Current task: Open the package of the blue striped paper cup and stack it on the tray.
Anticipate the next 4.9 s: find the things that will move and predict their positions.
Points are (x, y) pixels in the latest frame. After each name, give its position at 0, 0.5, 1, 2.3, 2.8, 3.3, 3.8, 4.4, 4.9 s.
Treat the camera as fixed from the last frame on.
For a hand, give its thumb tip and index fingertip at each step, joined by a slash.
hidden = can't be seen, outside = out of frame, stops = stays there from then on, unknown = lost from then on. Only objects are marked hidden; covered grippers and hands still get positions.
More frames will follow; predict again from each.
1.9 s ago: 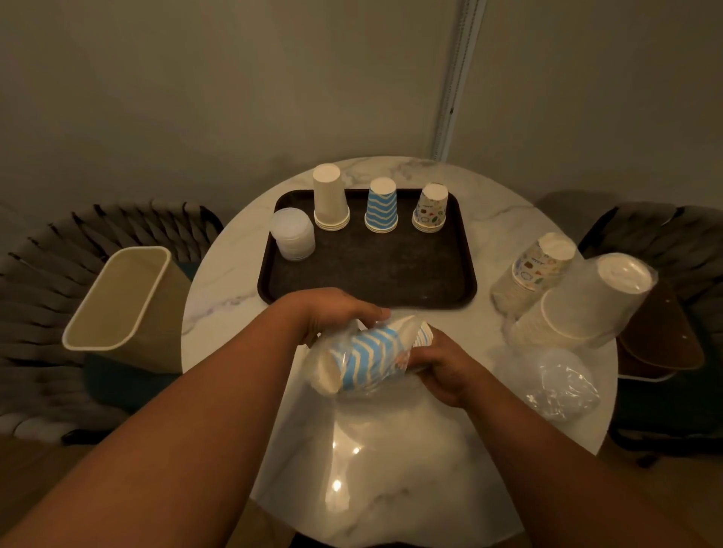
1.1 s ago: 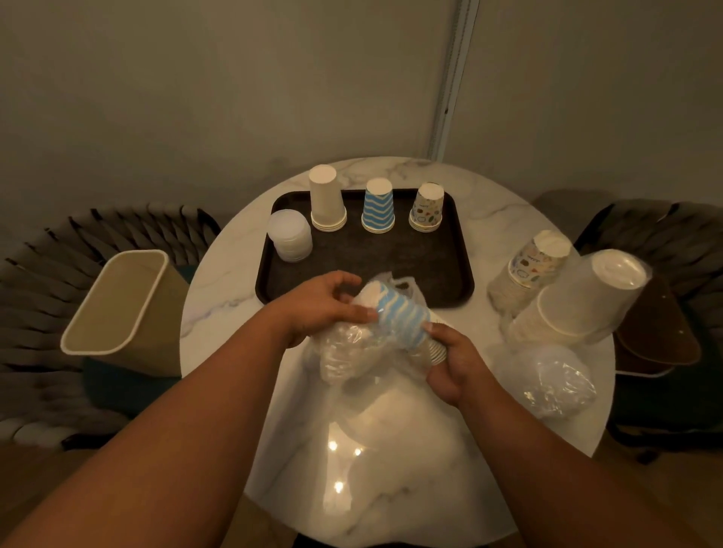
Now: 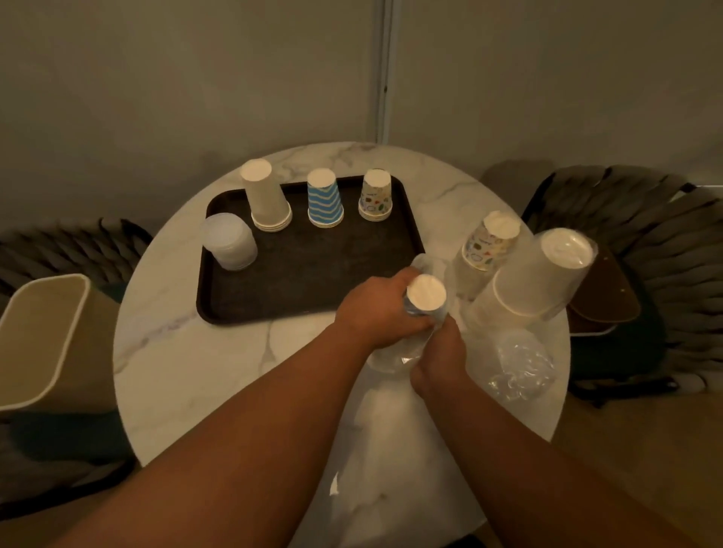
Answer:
clear plastic cup sleeve: (402, 350) (375, 323) (296, 335) (294, 348) (273, 353) (296, 344) stops
left hand: (437, 320)/(419, 269) (372, 302)/(354, 275) (212, 289)/(231, 312) (208, 333)/(208, 335) (222, 336)/(224, 358) (237, 327)/(236, 327) (280, 343)/(276, 311) (243, 364)/(255, 332) (256, 337)/(249, 322)
right hand: (436, 311)/(424, 302) (421, 333)/(409, 343) (319, 343)/(314, 348) (342, 336)/(340, 338) (295, 375)/(294, 298) (326, 325)/(325, 334) (297, 362)/(300, 316) (322, 361)/(326, 319) (311, 351)/(319, 309)

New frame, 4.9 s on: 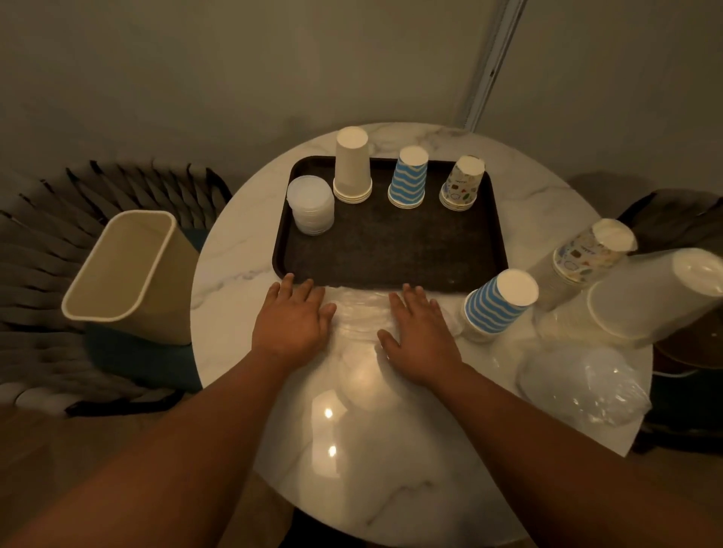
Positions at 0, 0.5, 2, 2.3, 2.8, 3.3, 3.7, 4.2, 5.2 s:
clear plastic cup sleeve: (359, 313) (403, 325) stops
stack of blue striped paper cups: (497, 305) (497, 305) (454, 192) (429, 187) (429, 190) (426, 229) (433, 216) (458, 189) (452, 178)
blue striped paper cup: hidden hidden hidden hidden hidden (423, 144) (431, 126) (437, 107) (451, 102)
left hand: (330, 301)/(321, 285) (470, 332)/(453, 280) (467, 215)/(441, 182) (445, 207)/(422, 175) (441, 203)/(420, 178) (422, 169)/(401, 163) (424, 146)/(408, 142) (435, 143)/(413, 106) (473, 179)/(450, 159)
right hand: (379, 326)/(392, 286) (478, 340)/(530, 319) (436, 229)/(458, 204) (414, 221)/(432, 202) (415, 220)/(435, 204) (407, 240)/(423, 228) (412, 232)/(434, 220) (437, 209)/(457, 203) (428, 209)/(447, 196)

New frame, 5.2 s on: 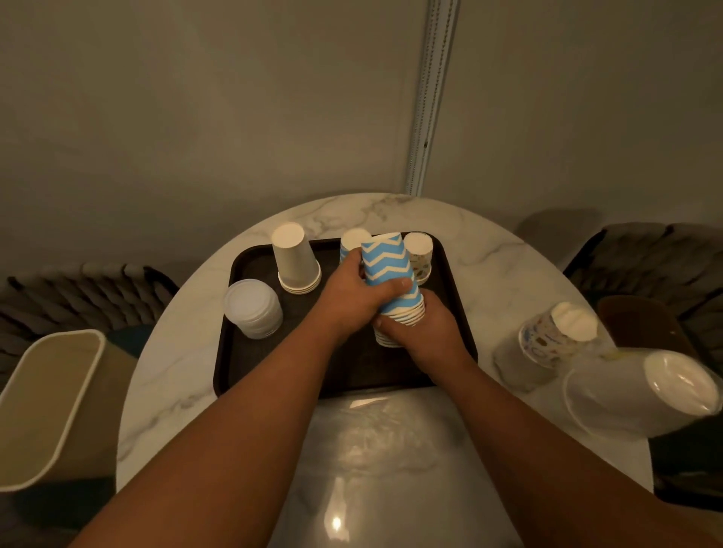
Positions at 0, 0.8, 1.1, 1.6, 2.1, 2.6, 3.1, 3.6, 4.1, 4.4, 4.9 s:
stack of blue striped paper cups: (392, 282) (407, 303) (414, 293) (418, 293) (403, 280) (384, 286) (405, 298) (418, 284) (409, 276) (386, 263) (378, 262)
blue striped paper cup: hidden (341, 207) (360, 217) (361, 248) (361, 249) (361, 249) (361, 249) hidden hidden hidden hidden
blue striped paper cup: hidden hidden hidden hidden hidden hidden (348, 199) (361, 243) (363, 255) stops
left hand: (414, 283)/(388, 256) (365, 212)/(332, 194) (374, 233)/(348, 207) (371, 269)/(348, 239) (394, 248)/(362, 232) (397, 272)/(369, 253) (370, 199)/(336, 184) (375, 255)/(350, 227) (365, 229)/(329, 206) (415, 288)/(373, 245) (398, 277)/(367, 248)
right hand: (371, 320)/(393, 291) (385, 332)/(410, 313) (392, 318)/(412, 302) (395, 316)/(418, 299) (379, 307)/(403, 289) (365, 322)/(388, 285) (387, 331)/(411, 305) (397, 309)/(423, 290) (391, 302)/(412, 282) (375, 308)/(387, 274) (370, 302)/(397, 267)

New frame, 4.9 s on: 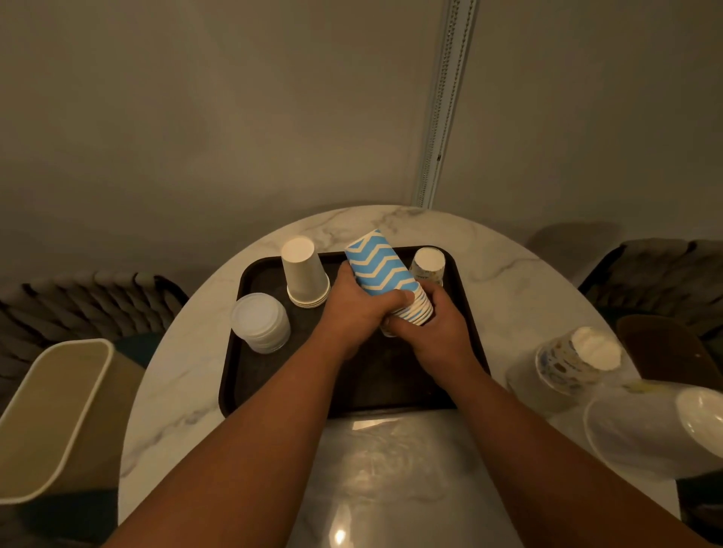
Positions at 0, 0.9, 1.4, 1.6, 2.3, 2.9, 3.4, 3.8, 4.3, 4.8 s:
stack of blue striped paper cups: (389, 279) (428, 286) (431, 283) (429, 279) (391, 280) (391, 275) (402, 290) (428, 285) (432, 278) (390, 270)
blue striped paper cup: hidden (359, 207) (371, 265) (373, 266) hidden hidden hidden (381, 281) hidden hidden
blue striped paper cup: hidden hidden hidden hidden hidden hidden (369, 260) (366, 220) (375, 264) hidden
left hand: (409, 295)/(377, 264) (384, 229)/(349, 200) (388, 291)/(357, 257) (393, 288)/(350, 250) (418, 297)/(381, 262) (412, 286)/(384, 266) (405, 274)/(377, 264) (394, 247)/(354, 216) (393, 293)/(363, 256) (405, 268)/(379, 257)
right hand: (381, 321)/(408, 284) (406, 314)/(441, 296) (413, 312)/(442, 293) (413, 307)/(440, 288) (381, 322)/(407, 284) (382, 312)/(409, 282) (380, 314)/(412, 277) (405, 314)/(442, 294) (407, 310)/(441, 288) (380, 308)/(412, 276)

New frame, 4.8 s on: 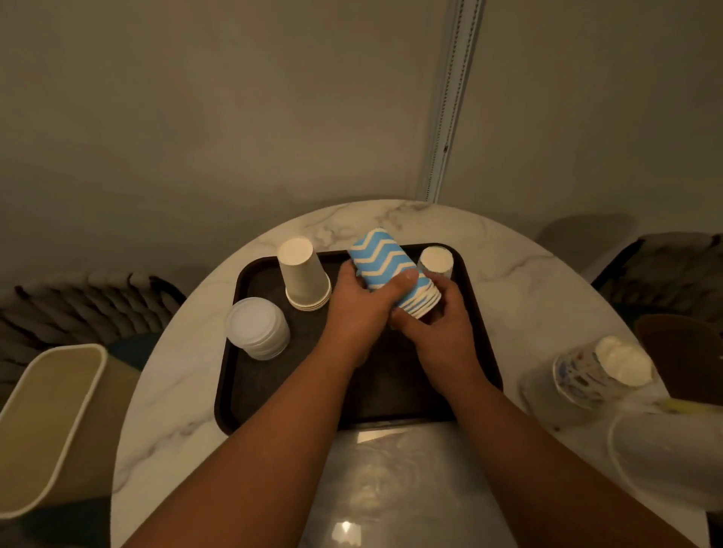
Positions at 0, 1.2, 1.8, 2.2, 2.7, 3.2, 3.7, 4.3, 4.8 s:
stack of blue striped paper cups: (394, 273) (446, 280) (429, 277) (396, 273) (407, 290) (430, 285) (440, 286) (414, 284) (432, 290)
blue striped paper cup: hidden (376, 248) (379, 266) (379, 266) (379, 266) (379, 266) hidden hidden hidden
blue striped paper cup: hidden hidden hidden hidden (367, 246) (364, 195) (377, 255) (378, 263) (380, 273)
blue striped paper cup: hidden hidden hidden hidden hidden hidden hidden (390, 247) (367, 203)
left hand: (411, 272)/(383, 259) (394, 267)/(360, 236) (372, 254)/(340, 229) (417, 270)/(379, 253) (398, 257)/(360, 239) (401, 213)/(351, 180) (400, 277)/(366, 237) (432, 277)/(386, 235) (394, 225)/(351, 187)
right hand: (384, 316)/(418, 279) (435, 311)/(464, 292) (424, 313)/(453, 288) (395, 323)/(426, 282) (405, 302)/(422, 280) (454, 305)/(442, 295) (463, 303)/(454, 292) (431, 280)/(416, 266) (460, 304)/(439, 288)

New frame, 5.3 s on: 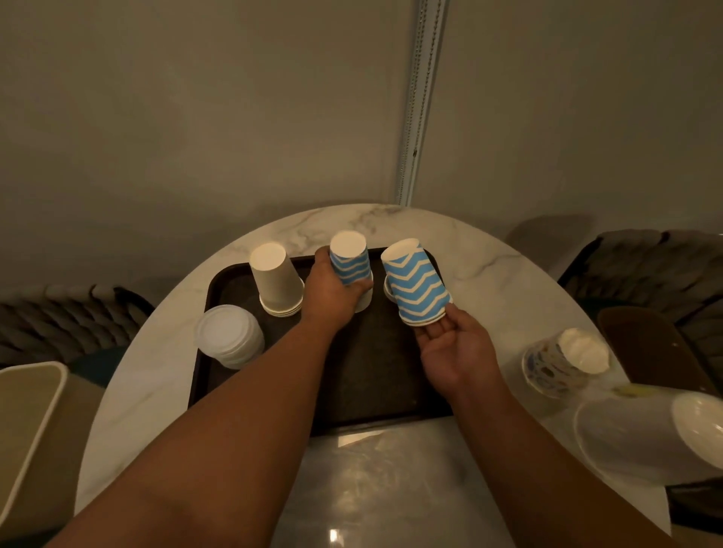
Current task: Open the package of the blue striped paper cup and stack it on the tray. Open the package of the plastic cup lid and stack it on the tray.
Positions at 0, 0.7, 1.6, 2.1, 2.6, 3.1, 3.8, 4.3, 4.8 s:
clear plastic cup sleeve: (375, 466) (375, 466) (375, 466) (375, 466) (375, 466) (375, 466) (333, 487) outside outside
stack of blue striped paper cups: (416, 282) (377, 280) (420, 257) (350, 209) (352, 256) (348, 261) stops
blue striped paper cup: hidden (333, 241) (350, 266) (350, 266) hidden hidden hidden hidden hidden
left hand: (371, 282)/(341, 252) (330, 221)/(312, 224) (366, 235)/(321, 212) (369, 212)/(334, 169) (368, 265)/(342, 234) (358, 264)/(317, 218) (307, 526)/(304, 496) outside outside
right hand: (438, 304)/(429, 291) (398, 286)/(395, 279) (440, 283)/(432, 276) (347, 242)/(367, 190) (355, 277)/(357, 246) (356, 292)/(382, 245) (362, 506)/(350, 454) outside outside

